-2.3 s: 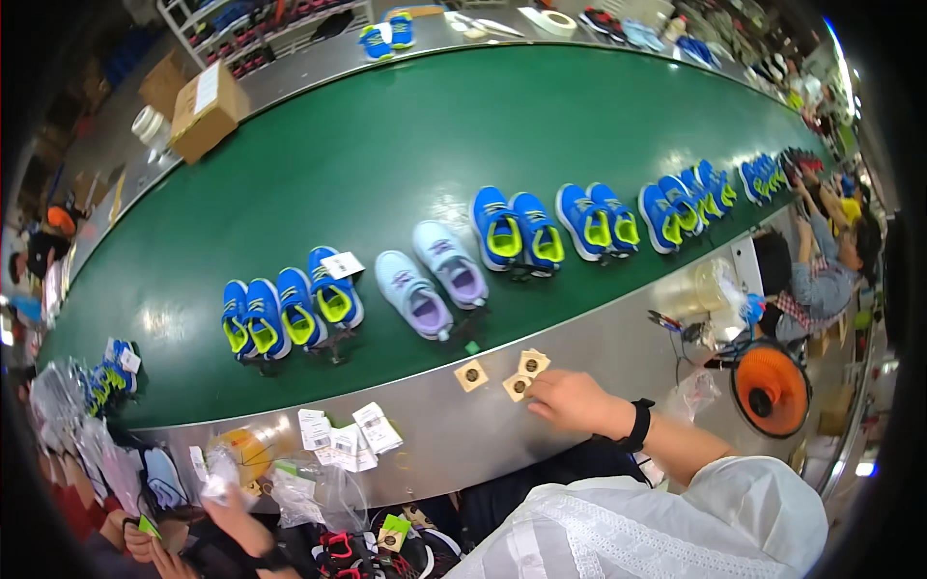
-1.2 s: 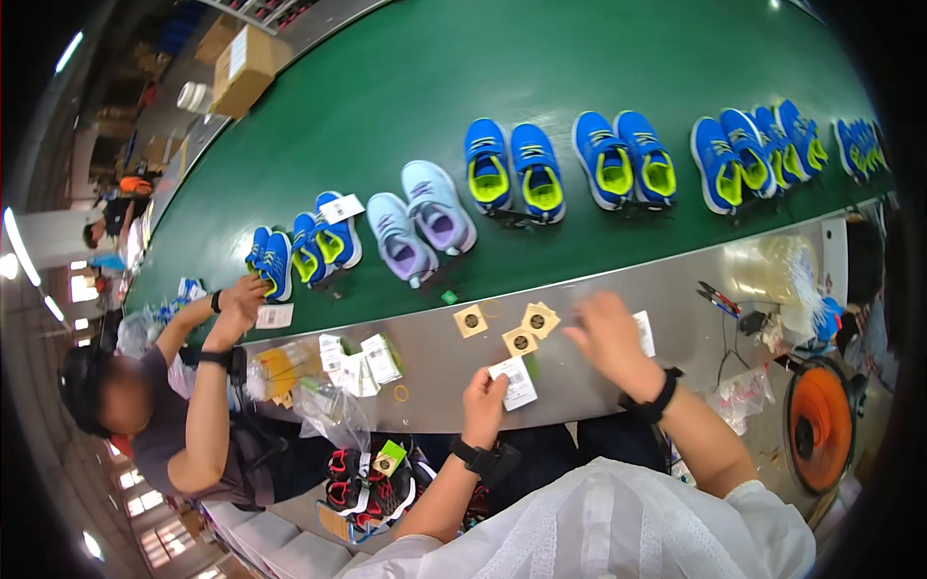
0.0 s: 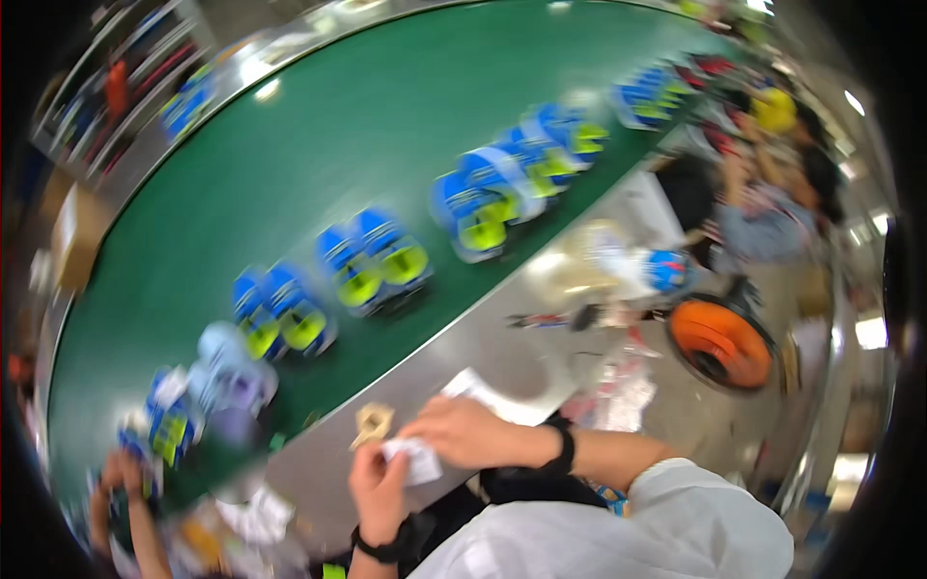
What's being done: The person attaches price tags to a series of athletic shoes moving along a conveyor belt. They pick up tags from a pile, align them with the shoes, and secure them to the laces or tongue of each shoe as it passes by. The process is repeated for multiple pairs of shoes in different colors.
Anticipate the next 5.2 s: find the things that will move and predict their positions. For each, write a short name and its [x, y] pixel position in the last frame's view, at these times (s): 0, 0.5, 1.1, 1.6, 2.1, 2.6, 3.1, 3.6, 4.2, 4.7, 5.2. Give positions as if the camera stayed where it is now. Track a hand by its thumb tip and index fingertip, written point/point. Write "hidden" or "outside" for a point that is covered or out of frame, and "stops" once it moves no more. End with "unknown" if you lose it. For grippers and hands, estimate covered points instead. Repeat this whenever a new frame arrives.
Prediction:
white barcode tag: [414, 460] [619, 329] [520, 381] [438, 414] [397, 447] [414, 430] [448, 409] hidden hidden hidden hidden
left hand: [402, 453]/[396, 447] [611, 326]/[611, 319] [649, 273]/[648, 269] [421, 413]/[423, 409] [375, 452]/[374, 445] [417, 432]/[409, 427] [446, 426]/[444, 415] [413, 424]/[408, 420] [296, 297]/[294, 298] [292, 306]/[285, 297] [291, 324]/[287, 320]
right hand: [424, 442]/[406, 432] [679, 243]/[680, 242] [748, 216]/[748, 234] [515, 378]/[518, 375] [471, 400]/[465, 397] [427, 418]/[428, 411] [453, 407]/[454, 402] [411, 423]/[409, 407] [312, 273]/[316, 277] [305, 299]/[309, 298] [293, 311]/[301, 314]

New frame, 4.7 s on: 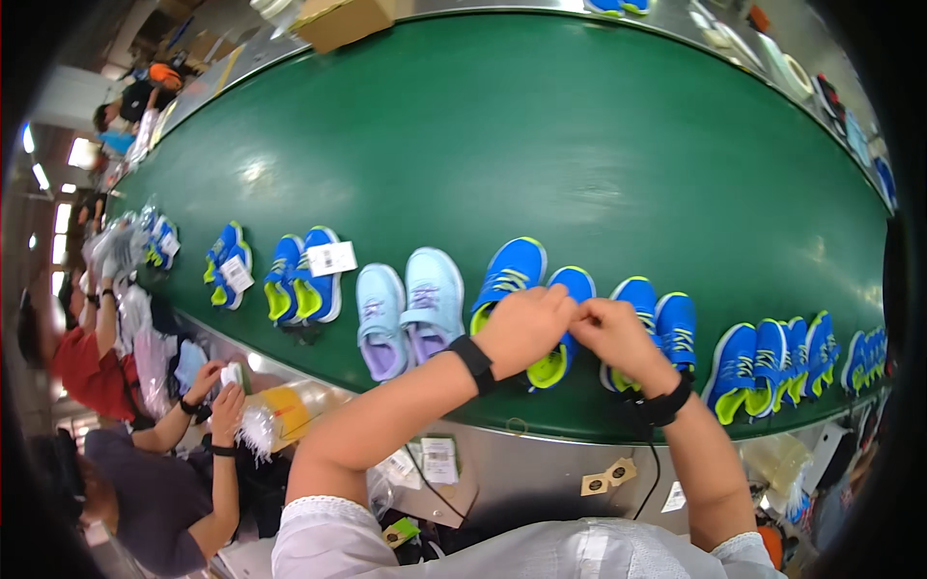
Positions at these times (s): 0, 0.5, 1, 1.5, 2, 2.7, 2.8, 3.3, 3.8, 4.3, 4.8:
white barcode tag: [675, 496] [675, 496] [675, 496] [675, 496] [675, 496] [675, 496] [675, 496] [675, 496] [675, 496] [741, 495] [760, 466]
brown tag with black circle: [618, 472] [618, 472] [618, 472] [618, 472] [618, 472] [618, 472] [618, 472] [618, 472] [618, 472] [618, 472] [704, 478]
left hand: [557, 324]/[560, 313] [537, 335]/[538, 330] [543, 319]/[542, 318] [553, 332]/[552, 328] [556, 332]/[553, 328] [559, 332]/[558, 330] [559, 334]/[559, 327] [565, 334]/[555, 308] [592, 487]/[575, 474] [570, 481]/[558, 472] [676, 474]/[680, 450]
right hand: [572, 325]/[574, 325] [548, 322]/[548, 327] [583, 320]/[570, 302] [577, 320]/[569, 314] [577, 323]/[570, 319] [577, 327]/[571, 322] [576, 330]/[568, 323] [580, 336]/[582, 323] [725, 486]/[726, 485] [711, 489]/[726, 485] [730, 464]/[751, 438]

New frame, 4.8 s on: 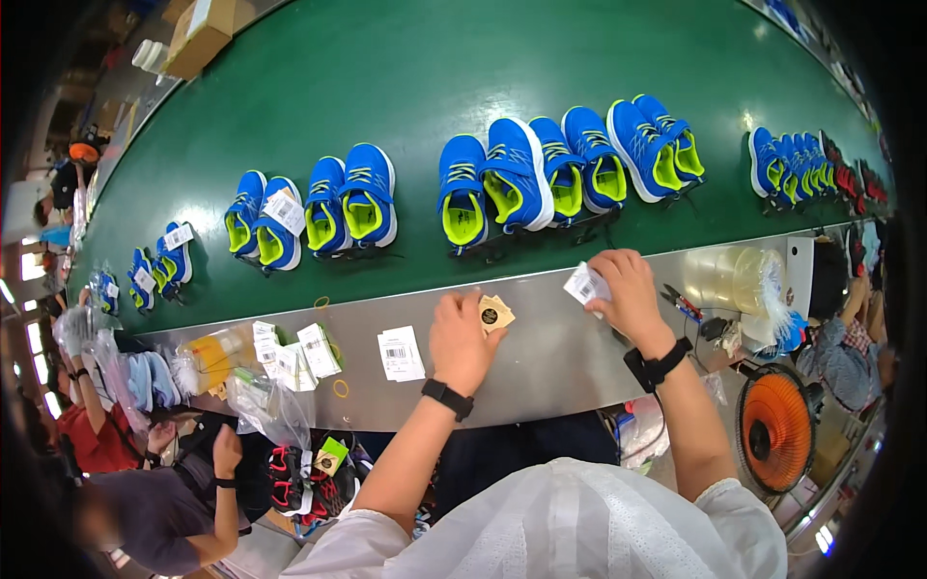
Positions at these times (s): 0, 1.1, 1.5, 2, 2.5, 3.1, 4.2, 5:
white barcode tag: [587, 285] [524, 369] [542, 375] [625, 362] [755, 316] hidden [645, 351] hidden
brown tag with black circle: [491, 316] [489, 323] [520, 361] hidden hidden hidden [722, 361] hidden
left hand: [497, 330]/[476, 297] [518, 376]/[516, 366] [528, 375]/[525, 361] [619, 356]/[616, 349] [748, 316]/[751, 310] [770, 320]/[775, 312] [640, 354]/[630, 342] [590, 341]/[583, 329]
right hand: [591, 308]/[594, 265] [551, 320]/[548, 300] [567, 343]/[556, 345] [707, 349]/[703, 339] [777, 317]/[777, 305] [841, 322]/[841, 318] [666, 345]/[677, 346] [591, 342]/[586, 318]

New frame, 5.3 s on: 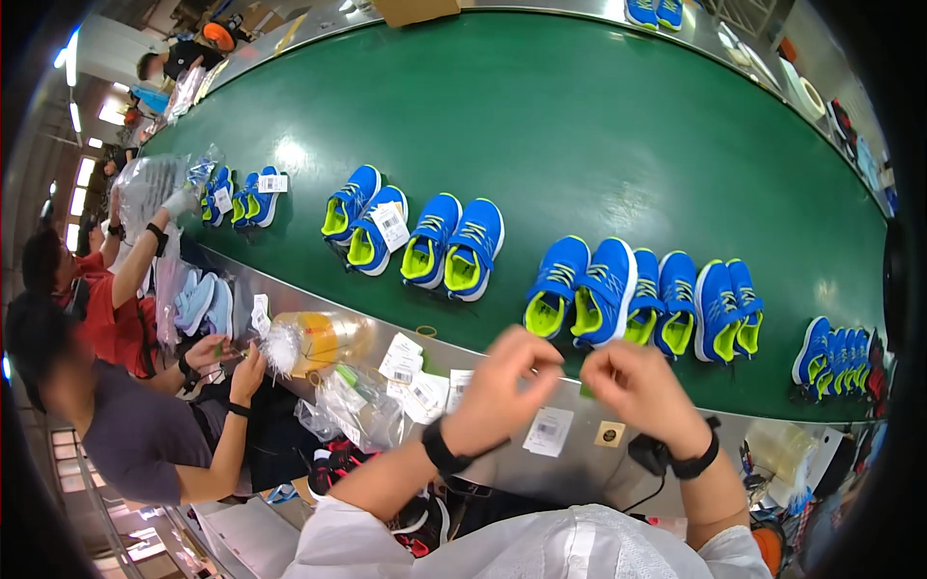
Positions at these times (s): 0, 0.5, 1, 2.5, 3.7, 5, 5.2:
white barcode tag: hidden [512, 254] hidden [480, 218] [503, 215] stops
brown tag with black circle: [603, 398] [603, 398] [603, 398] [603, 398] [603, 398] [603, 398] [706, 426]
left hand: [552, 363]/[547, 353] [474, 240]/[474, 239] [470, 243]/[469, 235] [470, 238]/[469, 236] [464, 243]/[460, 215] [628, 433]/[620, 405] [617, 457]/[603, 443]
right hand: [593, 376]/[594, 373] [502, 225]/[503, 230] [485, 246]/[486, 248] [481, 231]/[477, 231] [473, 245]/[475, 232] [724, 419]/[739, 389] [707, 434]/[713, 413]

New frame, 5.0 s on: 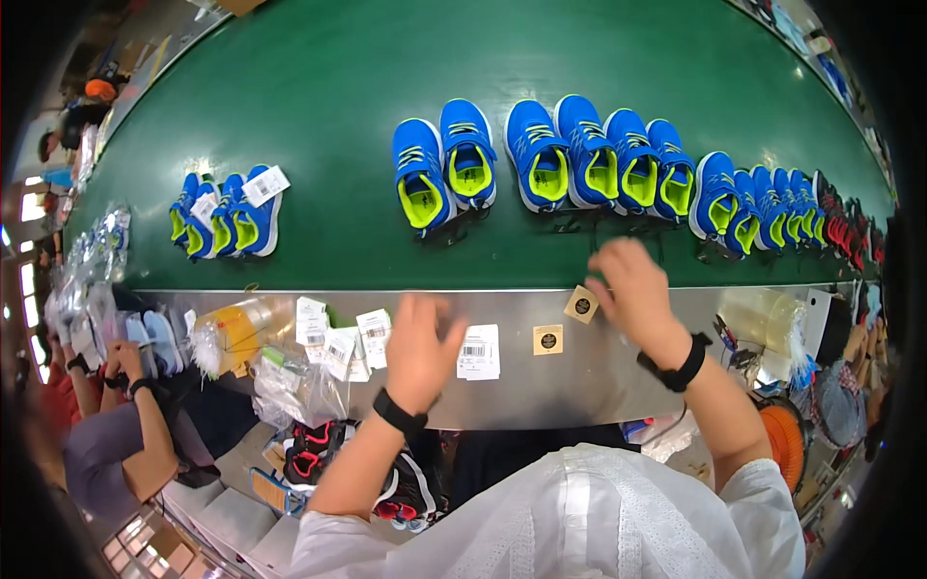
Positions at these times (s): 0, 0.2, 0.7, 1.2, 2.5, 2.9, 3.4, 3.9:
white barcode tag: [478, 352] [482, 353] [570, 403] [692, 398] hidden [802, 397] [773, 403] [764, 396]
brown tag with black circle: [582, 304] [583, 304] [600, 372] hidden hidden hidden [784, 383] hidden
left hand: [464, 332]/[441, 305] [481, 358]/[455, 348] [565, 407]/[567, 392] [669, 386]/[669, 378] [789, 361]/[792, 356] [782, 386]/[783, 383] [757, 400]/[758, 389] [747, 397]/[749, 389]
right hand: [592, 292]/[592, 255] [586, 313]/[580, 288] [616, 368]/[611, 364] [692, 394]/[687, 389] [854, 389]/[853, 393] [811, 413]/[817, 402] [780, 400]/[787, 401] [770, 397]/[780, 400]

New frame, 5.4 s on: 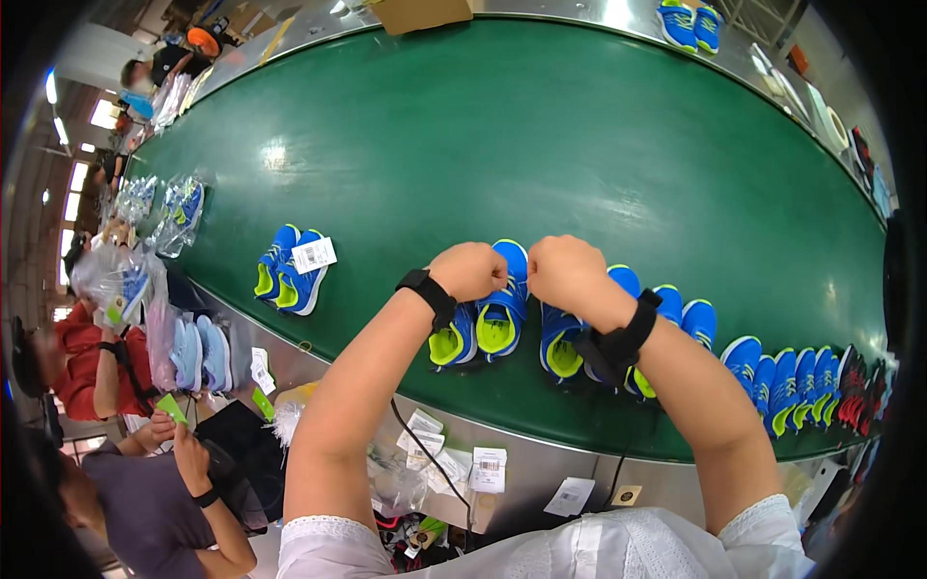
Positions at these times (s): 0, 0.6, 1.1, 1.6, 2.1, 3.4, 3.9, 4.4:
white barcode tag: hidden [552, 309] [534, 305] [526, 280] [531, 278] [520, 280] [502, 266] [483, 254]
brown tag with black circle: hidden hidden hidden [511, 259] hidden hidden [494, 240] [475, 241]
left hand: [495, 286]/[492, 286] [490, 286]/[483, 283] [485, 279]/[480, 277] [480, 257]/[482, 258] [487, 262]/[488, 256] [486, 271]/[485, 266] [481, 266]/[481, 262] [468, 262]/[460, 244]
right hand: [540, 278]/[540, 276] [504, 284]/[509, 287] [507, 272]/[510, 276] [526, 254]/[516, 242] [536, 249]/[530, 243] [510, 262]/[514, 257] [492, 265]/[500, 258] [485, 264]/[487, 261]

